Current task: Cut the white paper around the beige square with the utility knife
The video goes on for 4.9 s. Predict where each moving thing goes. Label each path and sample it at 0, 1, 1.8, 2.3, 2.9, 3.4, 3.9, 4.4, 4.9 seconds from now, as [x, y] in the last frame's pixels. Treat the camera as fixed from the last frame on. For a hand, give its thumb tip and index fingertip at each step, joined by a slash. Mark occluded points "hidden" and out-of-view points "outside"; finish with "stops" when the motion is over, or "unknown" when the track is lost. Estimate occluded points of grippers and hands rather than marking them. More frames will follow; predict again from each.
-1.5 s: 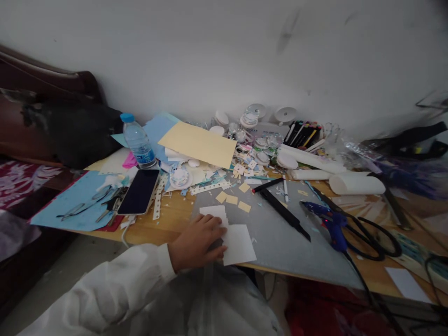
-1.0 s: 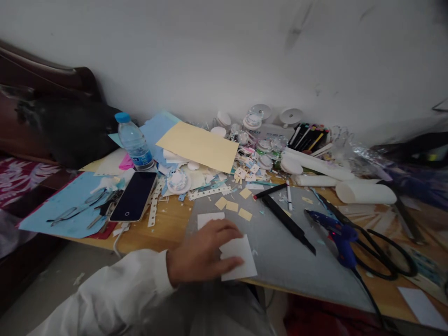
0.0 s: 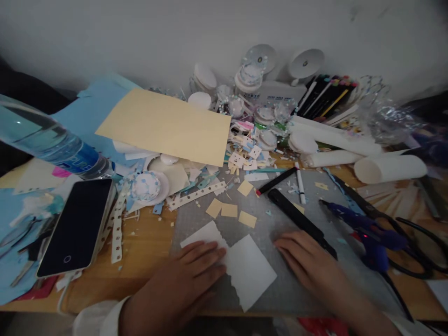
white paper sheet: [231, 263] [223, 254] [229, 258] [229, 257] [252, 287] stops
small beige paper square: [247, 219] [247, 218] [270, 248] [272, 258] [275, 275] [235, 252] [227, 242] stops
left hand: [211, 291]/[230, 272] [214, 283]/[225, 267] [223, 303]/[229, 286] [218, 293]/[222, 263] [232, 321]/[242, 284] [235, 322]/[245, 290] [241, 296]/[243, 292] [235, 284]/[238, 270] [234, 283]/[238, 270]
right hand: [285, 253]/[273, 249] [251, 220]/[252, 221] [277, 249]/[272, 249] [280, 286]/[260, 271] [285, 278]/[282, 282] [238, 250]/[236, 251] [231, 239]/[226, 242] [228, 238]/[226, 242] [226, 236]/[224, 243]

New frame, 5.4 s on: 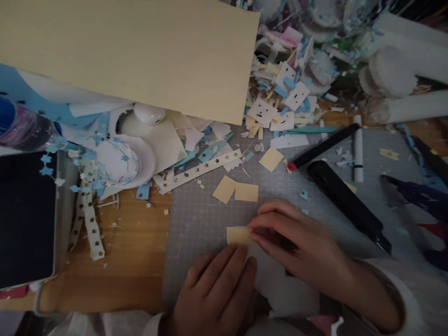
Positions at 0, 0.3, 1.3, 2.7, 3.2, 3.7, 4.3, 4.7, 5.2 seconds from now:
black utility knife: [347, 203] [347, 203] [347, 203] [348, 202] [338, 192] [375, 219] outside [447, 292] [316, 276]
left hand: [248, 285]/[253, 264] [247, 282]/[253, 256] [247, 282]/[250, 254] [255, 301]/[258, 267] [249, 311]/[258, 277] [259, 331]/[261, 287] [262, 323]/[262, 281] [267, 309]/[267, 269] [264, 298]/[261, 258]
right hand: [256, 231]/[250, 234] [255, 232]/[248, 234] [259, 230]/[258, 234] [359, 215]/[357, 203] [364, 218]/[364, 201] unknown

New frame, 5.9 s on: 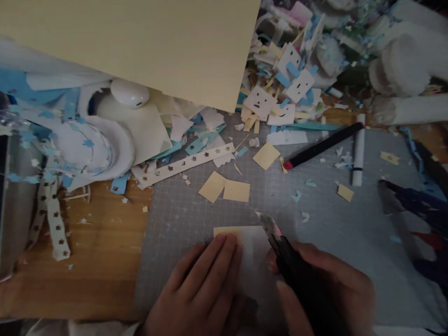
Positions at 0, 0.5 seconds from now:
right hand: [277, 278]/[294, 254] [271, 278]/[285, 250]

